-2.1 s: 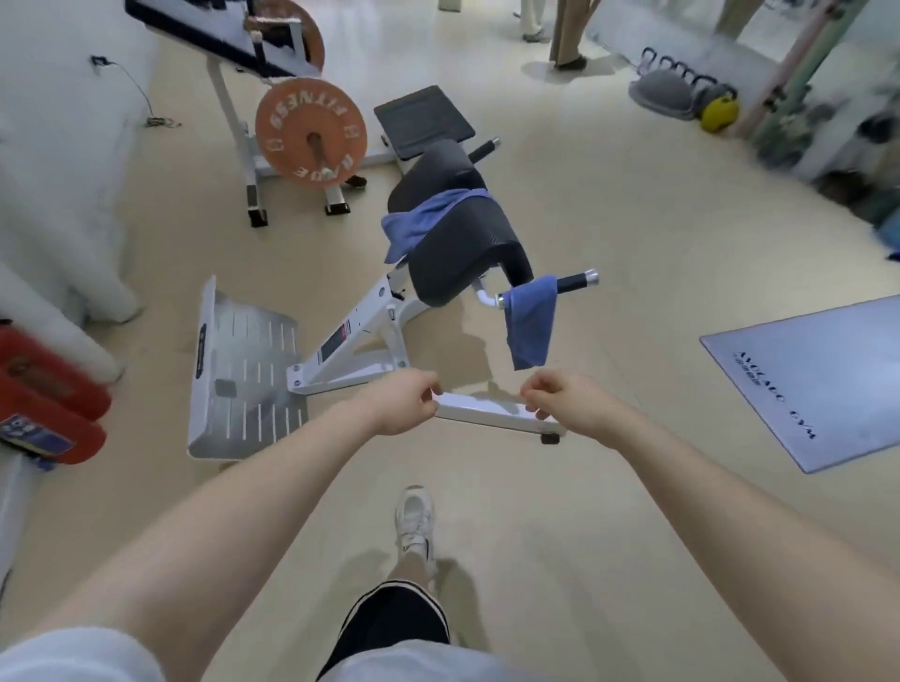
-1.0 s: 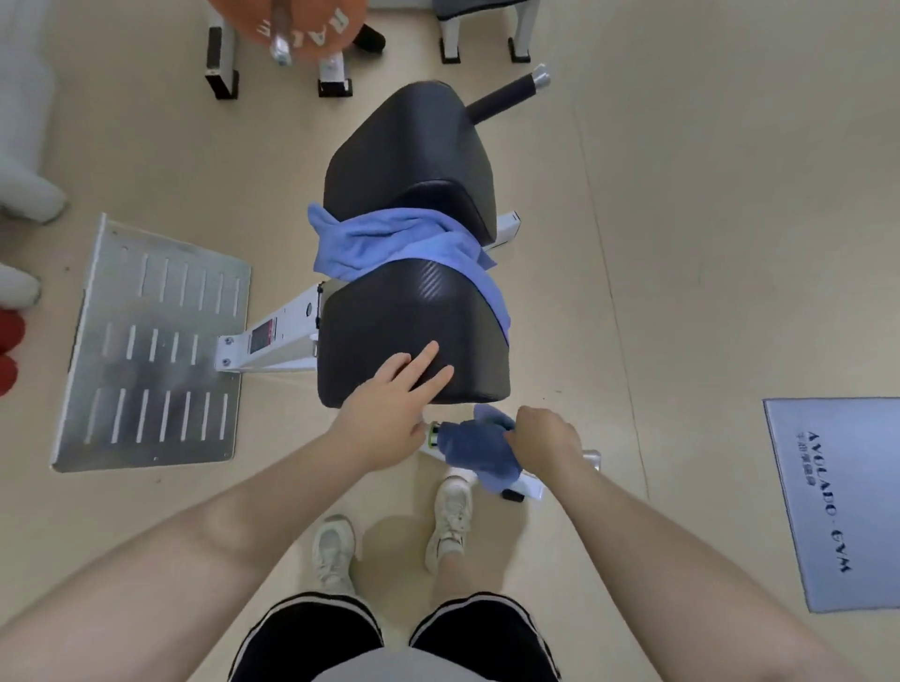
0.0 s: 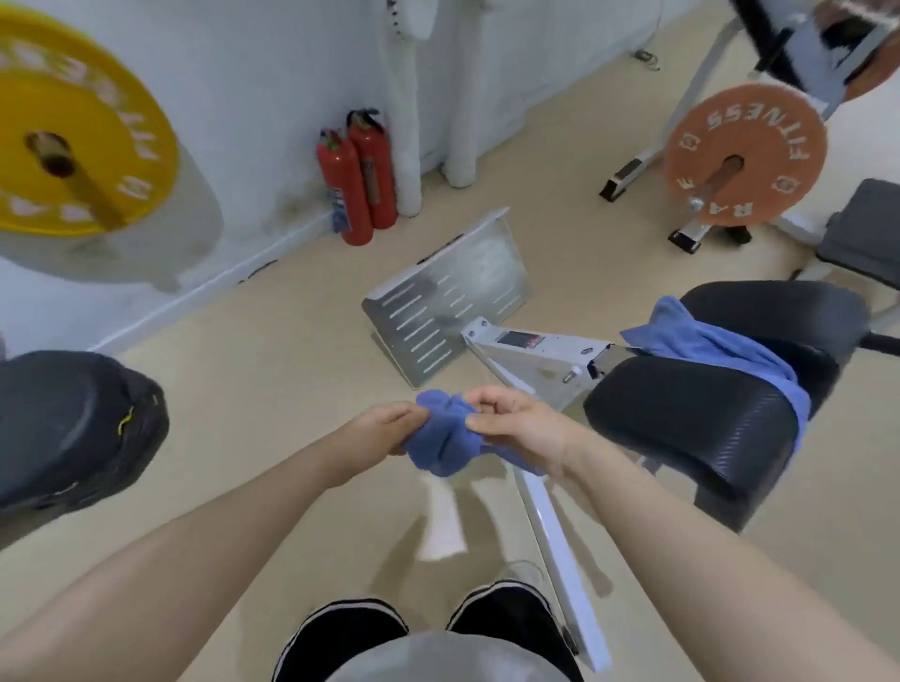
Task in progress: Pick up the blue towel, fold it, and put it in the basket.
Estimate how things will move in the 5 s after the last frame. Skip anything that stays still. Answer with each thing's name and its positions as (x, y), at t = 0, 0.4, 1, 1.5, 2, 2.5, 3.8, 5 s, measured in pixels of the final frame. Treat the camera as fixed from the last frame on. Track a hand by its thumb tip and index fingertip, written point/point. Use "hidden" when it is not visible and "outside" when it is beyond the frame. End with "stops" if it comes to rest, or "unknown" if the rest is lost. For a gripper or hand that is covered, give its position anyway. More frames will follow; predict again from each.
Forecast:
blue towel: (446, 433) outside outside outside outside outside outside outside
left hand: (431, 413)/(441, 433) (14, 465)/(34, 463) outside outside outside outside outside outside
right hand: (462, 425)/(454, 415) (102, 453)/(101, 449) outside outside outside outside outside outside

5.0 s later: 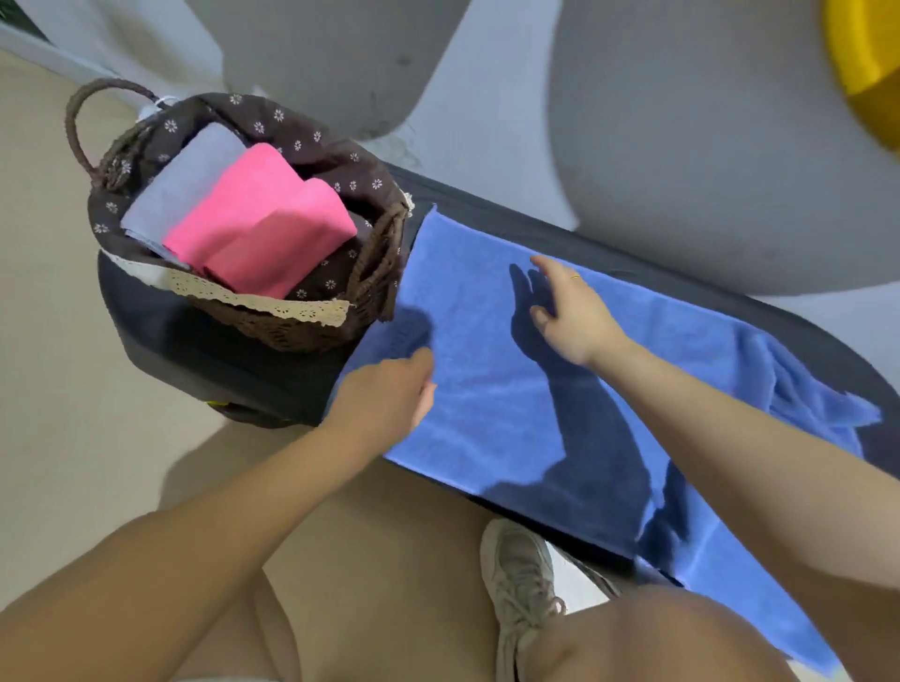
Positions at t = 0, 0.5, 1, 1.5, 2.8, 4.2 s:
blue towel: (591, 415) (574, 389) (613, 390) (602, 407) (617, 405) (546, 428)
left hand: (432, 370)/(418, 366) (715, 392)/(723, 358) (746, 398)/(758, 346) (745, 415)/(759, 352) (664, 511)/(682, 427) (360, 375)/(337, 372)
right hand: (538, 307)/(537, 259) (879, 427)/(886, 395) outside outside (717, 511)/(719, 442) (433, 248)/(427, 242)

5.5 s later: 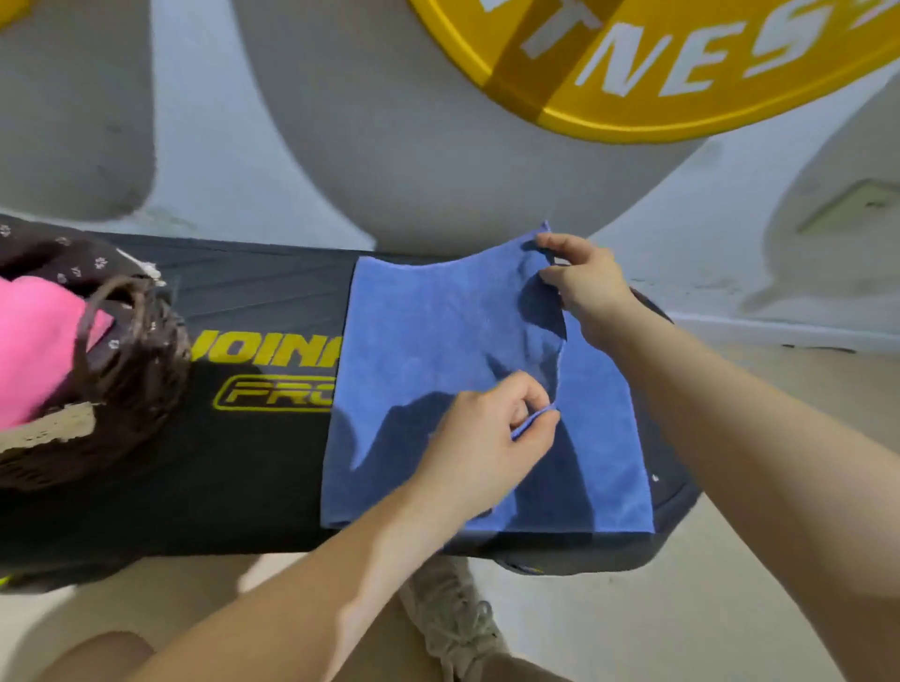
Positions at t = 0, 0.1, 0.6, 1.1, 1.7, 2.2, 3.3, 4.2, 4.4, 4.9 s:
blue towel: (471, 380) (483, 388) (493, 397) (497, 397) (505, 399) (515, 404) (514, 415) (514, 408) (511, 411) (526, 409)
left hand: (549, 410)/(541, 426) (601, 428)/(588, 437) (646, 458)/(636, 453) (620, 516)/(609, 477) (573, 532)/(585, 521) (531, 403)/(539, 391) (492, 362)/(464, 292) (446, 508)/(424, 471) (413, 538)/(405, 503) (392, 466)/(390, 471)
right hand: (549, 277)/(529, 244) (582, 293)/(570, 258) (617, 336)/(612, 298) (640, 463)/(645, 484) (666, 482)/(672, 493) (645, 376)/(635, 373) (629, 291)/(632, 282) (634, 483)/(648, 448) (646, 503)/(658, 484) (686, 470)/(697, 476)

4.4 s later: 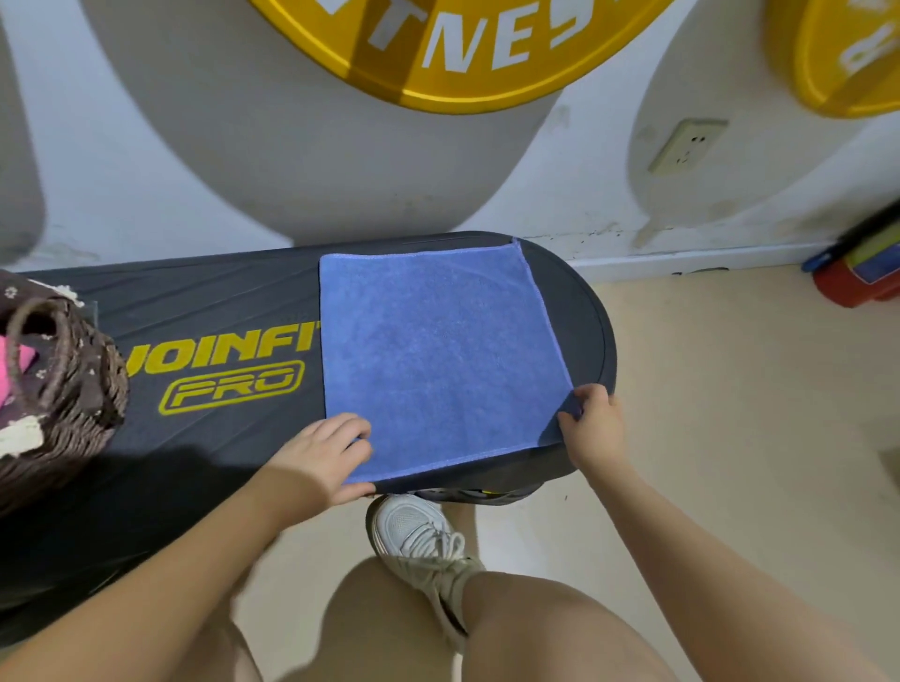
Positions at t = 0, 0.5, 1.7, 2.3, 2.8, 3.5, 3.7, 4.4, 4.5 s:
blue towel: (439, 359) (446, 349) (427, 329) (424, 321) (422, 319) (418, 323) (419, 325) (374, 309) (367, 316)
left hand: (372, 482)/(360, 455) (341, 425)/(340, 430) (319, 287)/(316, 290) (299, 273)/(305, 279) (398, 323)/(363, 309) (424, 325)/(374, 276) (463, 328)/(437, 276) (342, 297)/(349, 304) (331, 304)/(333, 301)
right hand: (564, 410)/(573, 394) (583, 371)/(588, 369) (504, 281)/(501, 278) (507, 256)/(508, 258) (404, 325)/(394, 289) (511, 301)/(543, 282) (506, 302)/(522, 306) (354, 325)/(335, 319) (379, 303)/(362, 292)

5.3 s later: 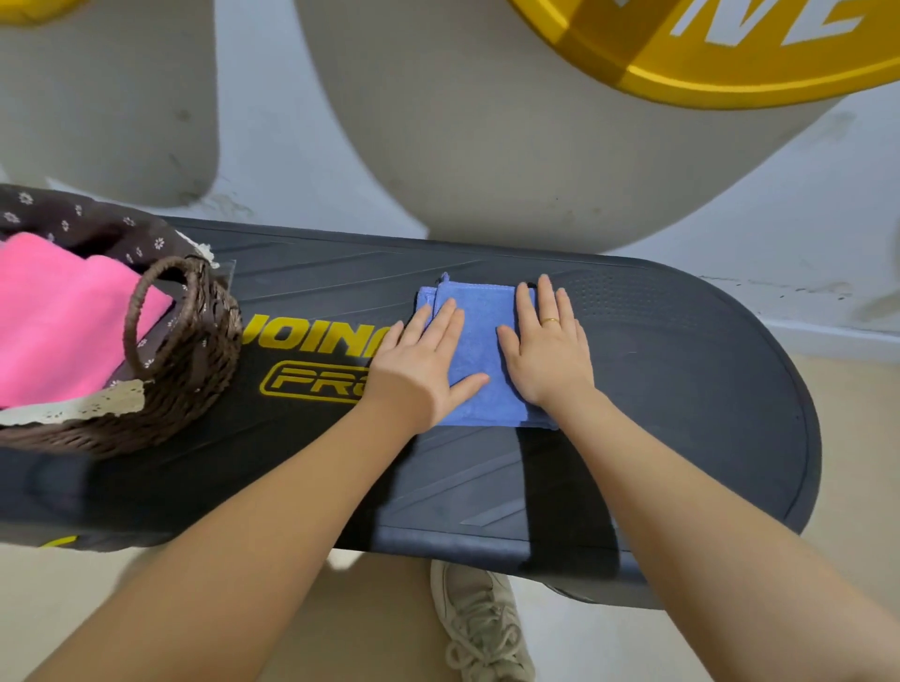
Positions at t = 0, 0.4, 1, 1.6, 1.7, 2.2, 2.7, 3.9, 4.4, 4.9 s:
blue towel: (484, 352) (492, 351) (455, 336) (438, 342) (436, 343) (419, 374) (158, 378) (80, 332) (91, 324) (63, 326)
folded pink towel: (84, 326) (84, 326) (84, 326) (84, 326) (84, 326) (84, 326) (84, 326) (52, 300) (54, 307) (18, 287)
folded pink towel: (25, 281) (25, 281) (25, 281) (25, 281) (25, 281) (25, 281) (25, 281) (25, 281) outside outside
left hand: (485, 368)/(458, 303) (488, 367)/(506, 325) (441, 299)/(433, 284) (415, 320)/(432, 284) (417, 319)/(435, 286) (399, 358)/(432, 267) (145, 421)/(149, 320) (65, 367)/(25, 330) (5, 313)/(16, 295) outside
right hand: (503, 323)/(524, 281) (531, 366)/(564, 337) (461, 346)/(449, 337) (414, 354)/(445, 292) (414, 364)/(462, 295) (419, 408)/(440, 347) (232, 367)/(202, 273) (104, 272)/(103, 240) (61, 323)/(155, 288) (35, 351)/(112, 281)

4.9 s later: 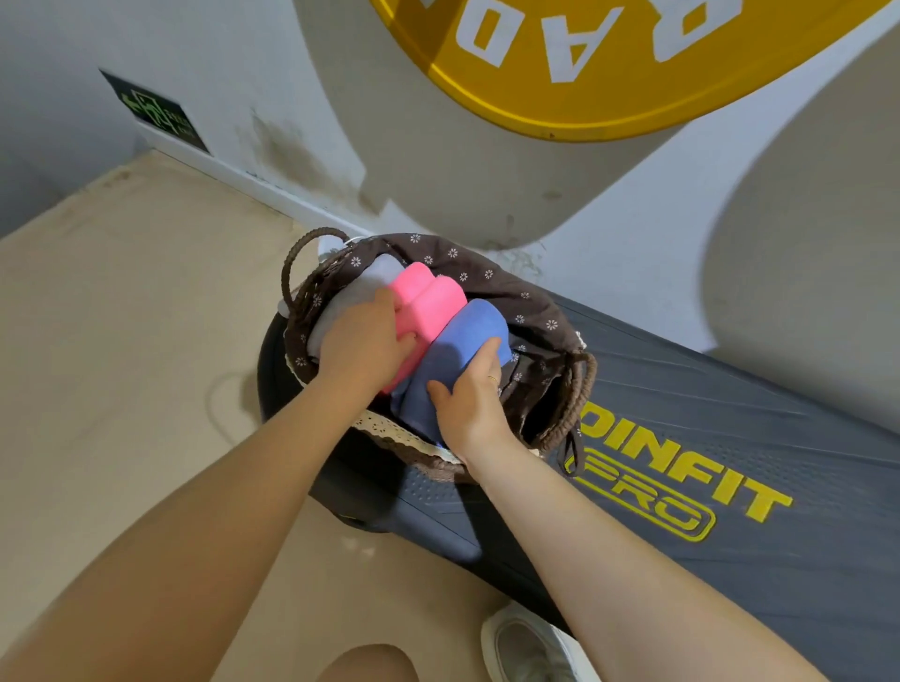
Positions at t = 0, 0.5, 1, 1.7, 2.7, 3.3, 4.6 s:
folded pink towel: (406, 288) (394, 303) (399, 300) hidden hidden hidden hidden
left hand: (406, 321)/(391, 304) (447, 414)/(454, 339) (444, 414)/(436, 318) unknown
right hand: (432, 381)/(488, 335) (465, 405)/(483, 331) (469, 387)/(495, 340) unknown

